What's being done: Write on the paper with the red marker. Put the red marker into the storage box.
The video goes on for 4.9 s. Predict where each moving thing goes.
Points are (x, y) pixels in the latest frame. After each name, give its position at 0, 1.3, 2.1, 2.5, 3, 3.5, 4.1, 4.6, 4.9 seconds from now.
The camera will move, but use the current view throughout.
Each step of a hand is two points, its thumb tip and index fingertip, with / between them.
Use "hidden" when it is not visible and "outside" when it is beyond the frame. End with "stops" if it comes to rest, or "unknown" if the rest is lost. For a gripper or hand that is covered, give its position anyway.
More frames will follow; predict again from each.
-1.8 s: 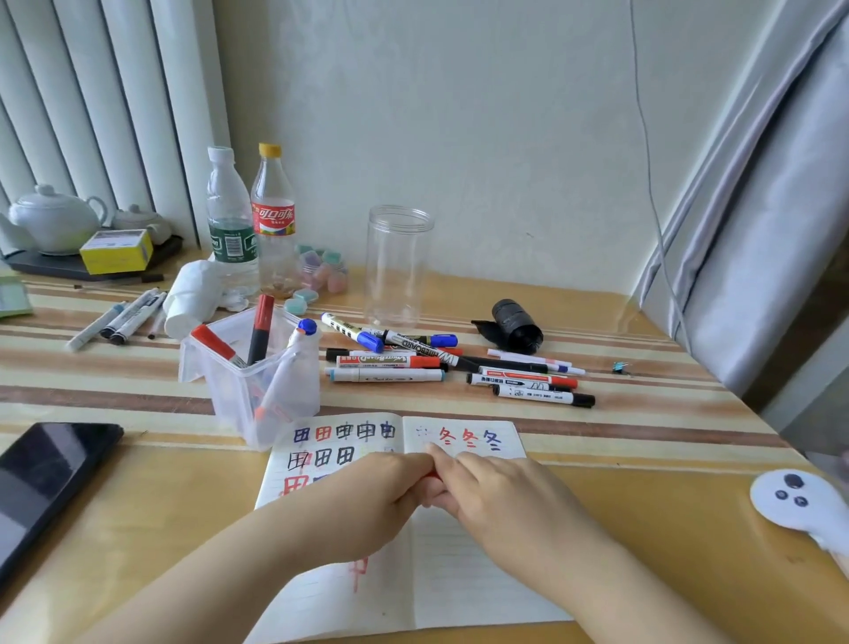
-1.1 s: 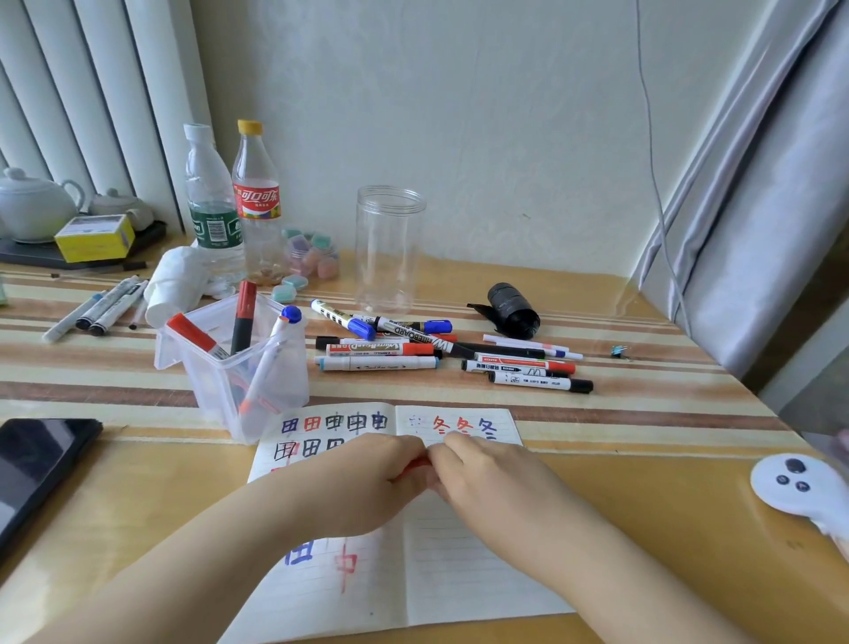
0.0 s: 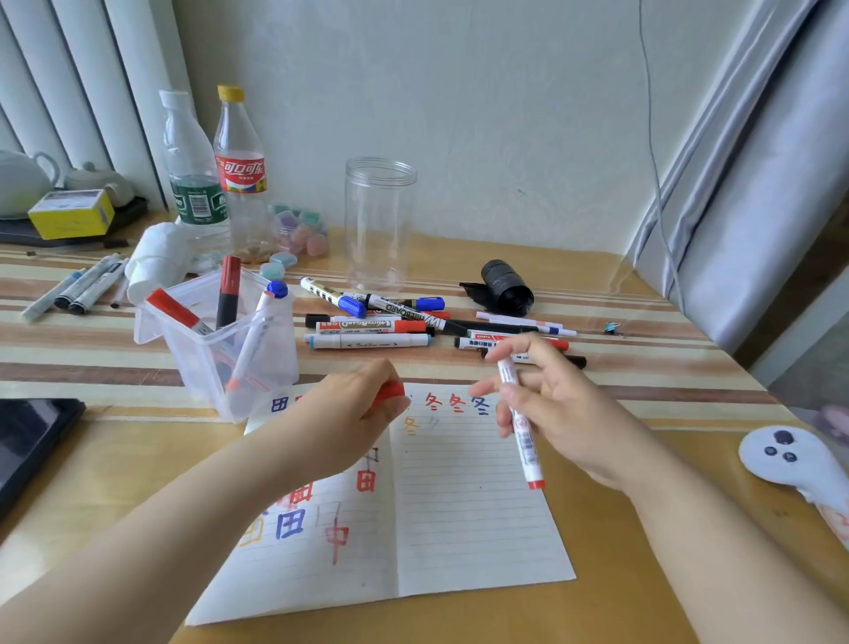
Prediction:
slim white marker with red ends: (520, 422) (549, 402) (554, 401) (543, 408) (549, 407) (554, 408) (560, 406) (558, 369) (527, 367)
small red marker cap: (390, 390) (394, 410) (396, 417) (396, 419) (395, 417) (394, 417) (394, 414) (433, 388) (442, 394)
left hand: (412, 389)/(401, 395) (409, 415)/(412, 402) (408, 424)/(411, 412) (410, 424)/(410, 412) (410, 424)/(411, 411) (414, 421)/(411, 413) (412, 422)/(413, 409) (453, 394)/(453, 400) (457, 399)/(461, 400)
right hand: (501, 380)/(485, 358) (488, 394)/(510, 409) (489, 386)/(510, 404) (487, 397)/(512, 415) (494, 400)/(519, 415) (498, 403)/(522, 417) (496, 393)/(524, 414) (482, 369)/(505, 383) (458, 369)/(478, 392)

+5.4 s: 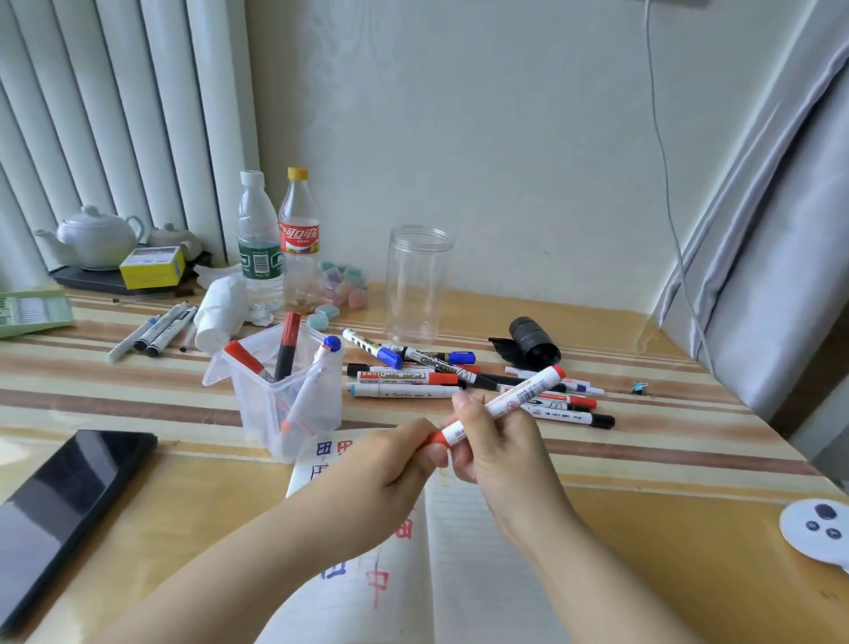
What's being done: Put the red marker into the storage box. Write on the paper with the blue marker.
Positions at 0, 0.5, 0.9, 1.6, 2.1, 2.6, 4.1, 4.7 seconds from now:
slim white marker with red ends: (497, 406) (235, 296) (251, 331) (271, 378) stops
small red marker cap: (436, 440) (165, 265) (206, 310) (259, 368) stops
white marker with light blue ends: (405, 390) (405, 390) (405, 390) (389, 388) (432, 421) (589, 529) (533, 478) (525, 493)
left hand: (448, 440)/(439, 455) (199, 261)/(192, 264) (276, 347)/(279, 353) (405, 426)/(420, 413) (413, 411)/(413, 393) (455, 503)/(436, 518) (434, 458)/(430, 444) (430, 475)/(424, 467)
right hand: (445, 386)/(457, 445) (333, 350)/(315, 388) (399, 374)/(381, 402) (399, 391)/(392, 376) (438, 413)/(431, 397) (441, 514)/(459, 514) (473, 453)/(463, 487) (457, 476)/(480, 498)

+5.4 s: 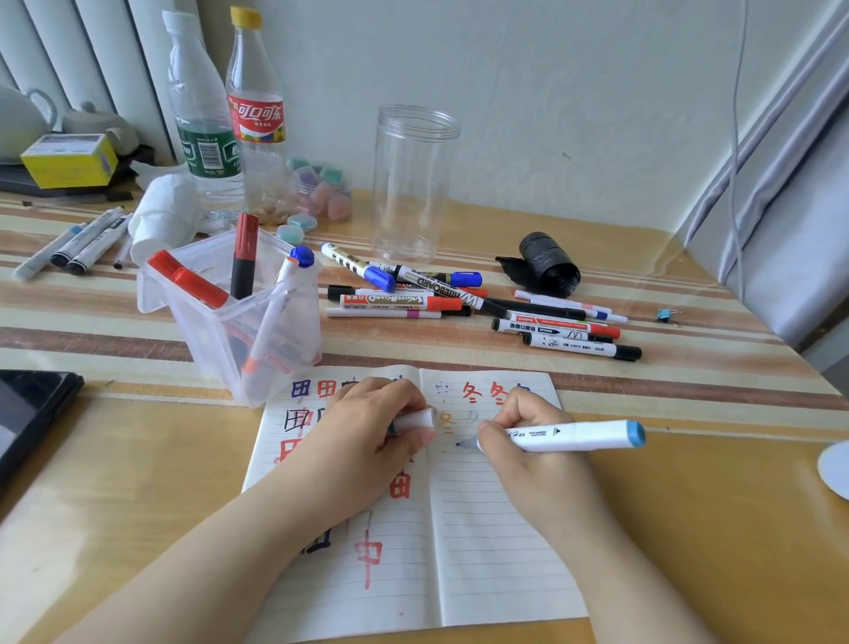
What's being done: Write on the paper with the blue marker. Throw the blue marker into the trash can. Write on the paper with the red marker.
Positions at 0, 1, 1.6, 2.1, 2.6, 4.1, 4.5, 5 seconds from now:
white marker with light blue ends: (554, 437) (551, 405) (343, 422) hidden hidden hidden hidden hidden
white cap of the blue marker: (413, 421) (430, 462) (109, 593) hidden hidden hidden hidden hidden
red whiteboard marker: (401, 301) (401, 301) (401, 301) (401, 301) (401, 301) (401, 301) (393, 308) (486, 331)
red whiteboard marker cap: (444, 304) (444, 304) (444, 304) (444, 304) (444, 304) (444, 304) (436, 311) (426, 360)
left hand: (435, 429)/(428, 412) (470, 465)/(446, 492) (162, 595)/(178, 602) unknown
right hand: (480, 425)/(505, 446) (468, 432)/(501, 457) (143, 513)/(194, 562) unknown

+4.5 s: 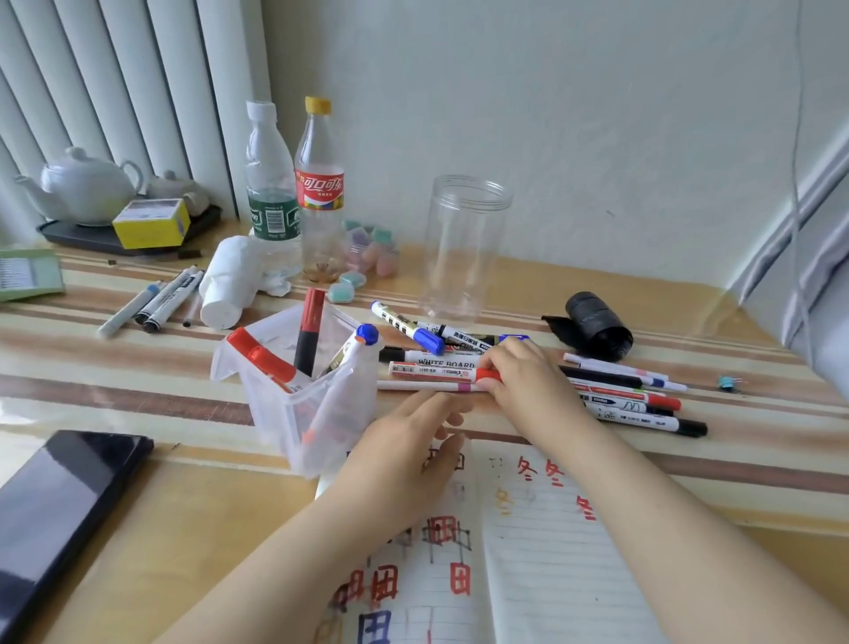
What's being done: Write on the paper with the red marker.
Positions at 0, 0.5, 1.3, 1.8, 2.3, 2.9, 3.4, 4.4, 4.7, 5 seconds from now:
red whiteboard marker: (444, 374) (554, 419) (596, 536) (645, 514) (611, 530) (606, 534) (609, 539) (656, 541) (646, 538) (617, 523)
red whiteboard marker cap: (487, 377) (489, 444) (477, 507) (478, 482) (472, 486) (468, 487) (468, 487) (475, 485) (496, 504) (509, 513)
left hand: (460, 433)/(475, 402) (493, 431)/(491, 434) (494, 492)/(477, 505) (496, 482)/(499, 463) (488, 499)/(493, 474) (486, 494)/(494, 468) (486, 495)/(496, 466) (492, 498)/(509, 472) (513, 521)/(535, 485) (545, 532)/(547, 509)
right hand: (474, 373)/(478, 362) (496, 441)/(483, 465) (569, 516)/(557, 434) (572, 469)/(558, 486) (533, 509)/(559, 534) (527, 504)/(564, 541) (526, 513)/(565, 551) (570, 501)/(588, 529) (563, 503)/(571, 524) (534, 532)/(547, 519)

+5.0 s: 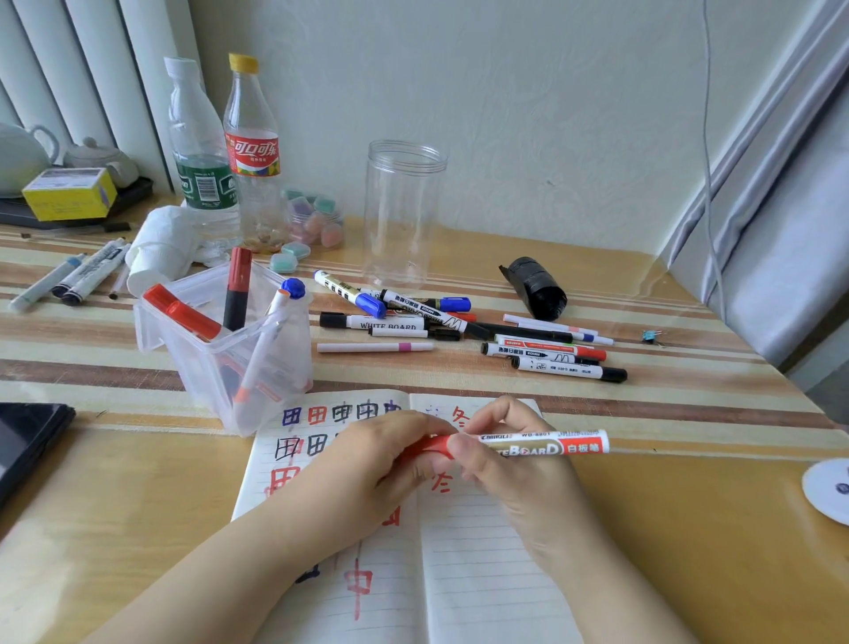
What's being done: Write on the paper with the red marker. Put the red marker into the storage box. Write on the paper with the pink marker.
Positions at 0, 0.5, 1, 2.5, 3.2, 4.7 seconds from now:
red whiteboard marker: (524, 445) (512, 446) (491, 429) (228, 292) (240, 325) (240, 325)
red whiteboard marker cap: (431, 446) (435, 451) (416, 432) (218, 285) (217, 302) (217, 302)
thin white marker with pink band: (375, 347) (375, 347) (375, 347) (375, 347) (417, 295) (524, 480)
left hand: (461, 459)/(467, 441) (460, 455)/(452, 454) (449, 441)/(448, 426) (256, 304)/(236, 291) (386, 371)/(392, 346) (403, 412)/(402, 414)
right hand: (446, 455)/(463, 447) (482, 428)/(487, 461) (472, 416)/(452, 433) (423, 323)/(410, 339) (408, 319)/(408, 327) (493, 432)/(468, 402)

